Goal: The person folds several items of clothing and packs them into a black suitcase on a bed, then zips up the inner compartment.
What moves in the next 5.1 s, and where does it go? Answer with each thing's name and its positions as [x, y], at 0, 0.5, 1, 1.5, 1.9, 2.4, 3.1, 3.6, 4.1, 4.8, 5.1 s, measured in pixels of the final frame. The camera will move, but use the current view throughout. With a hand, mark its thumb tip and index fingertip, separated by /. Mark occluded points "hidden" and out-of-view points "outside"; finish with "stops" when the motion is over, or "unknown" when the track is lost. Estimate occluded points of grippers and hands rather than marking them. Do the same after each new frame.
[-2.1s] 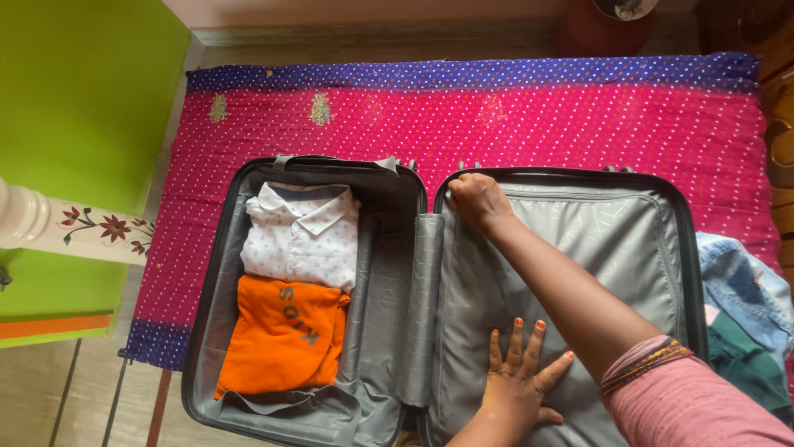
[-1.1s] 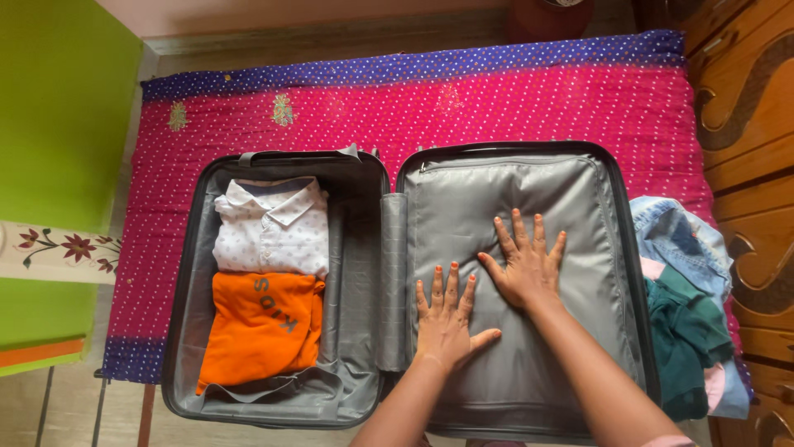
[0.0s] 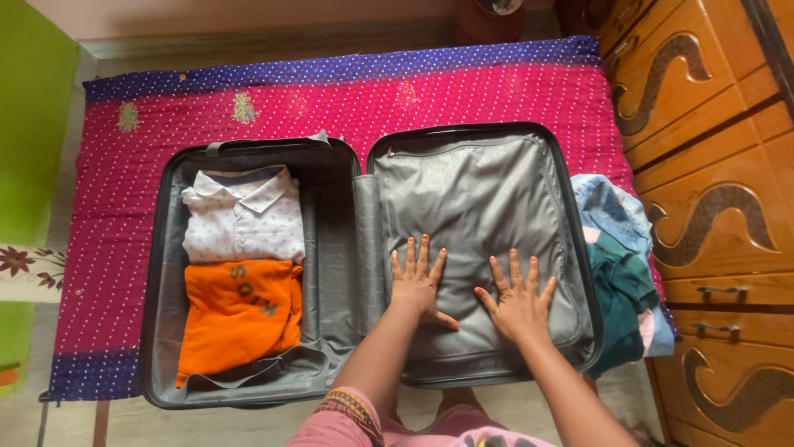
black suitcase with gray lining: [370, 263] [378, 252] [365, 263] [356, 264] [378, 257] [386, 256] stops
white patterned collared shirt: [244, 217] [244, 217] [244, 217] [244, 217] [244, 217] [244, 217] [244, 217] [244, 217] [243, 212] [235, 203] [215, 195]
left hand: [456, 332]/[442, 248] [431, 334]/[435, 286] [406, 360]/[422, 301] [397, 357]/[415, 301] [394, 367]/[400, 326] [384, 385]/[392, 344] [273, 326]/[247, 291] [245, 252]/[222, 234] [242, 229]/[208, 219] [238, 226]/[239, 210] [215, 222]/[212, 189]
right hand: [478, 295]/[494, 257] [478, 288]/[497, 255] [477, 314]/[492, 282] [476, 335]/[486, 304] [483, 313]/[482, 306] [447, 314]/[445, 307] [397, 291]/[398, 285] [316, 245]/[320, 241] [289, 220]/[314, 203] [289, 215]/[288, 211] [275, 198]/[287, 186]

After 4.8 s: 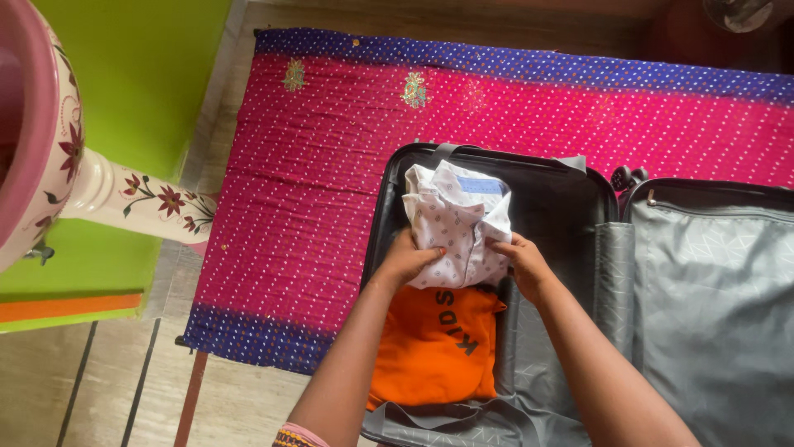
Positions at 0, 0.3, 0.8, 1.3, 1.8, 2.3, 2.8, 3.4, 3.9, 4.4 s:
white patterned collared shirt: [457, 228] [490, 236] [724, 350] outside outside outside outside outside outside outside
left hand: [444, 250]/[436, 227] [457, 256]/[446, 211] [611, 329]/[609, 304] [672, 340]/[630, 300] [694, 335]/[635, 285] [721, 292]/[727, 239] [751, 293]/[767, 248] [788, 403]/outside [759, 320]/[700, 234] [785, 283]/[745, 209]
right hand: [492, 245]/[486, 238] [532, 243]/[525, 221] [732, 342]/[725, 300] outside [774, 356]/outside outside [790, 396]/[775, 386] [780, 369]/[781, 362] outside outside

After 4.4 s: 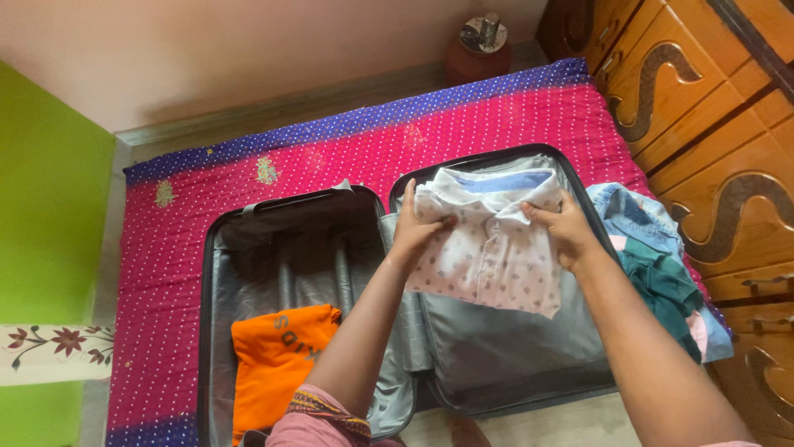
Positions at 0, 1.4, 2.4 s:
white patterned collared shirt: [488, 242] [486, 259] [474, 260]
left hand: [454, 221]/[418, 179] [436, 291]/[404, 245] [430, 308]/[410, 264]
right hand: [524, 208]/[532, 189] [552, 296]/[569, 255] [518, 319]/[481, 291]

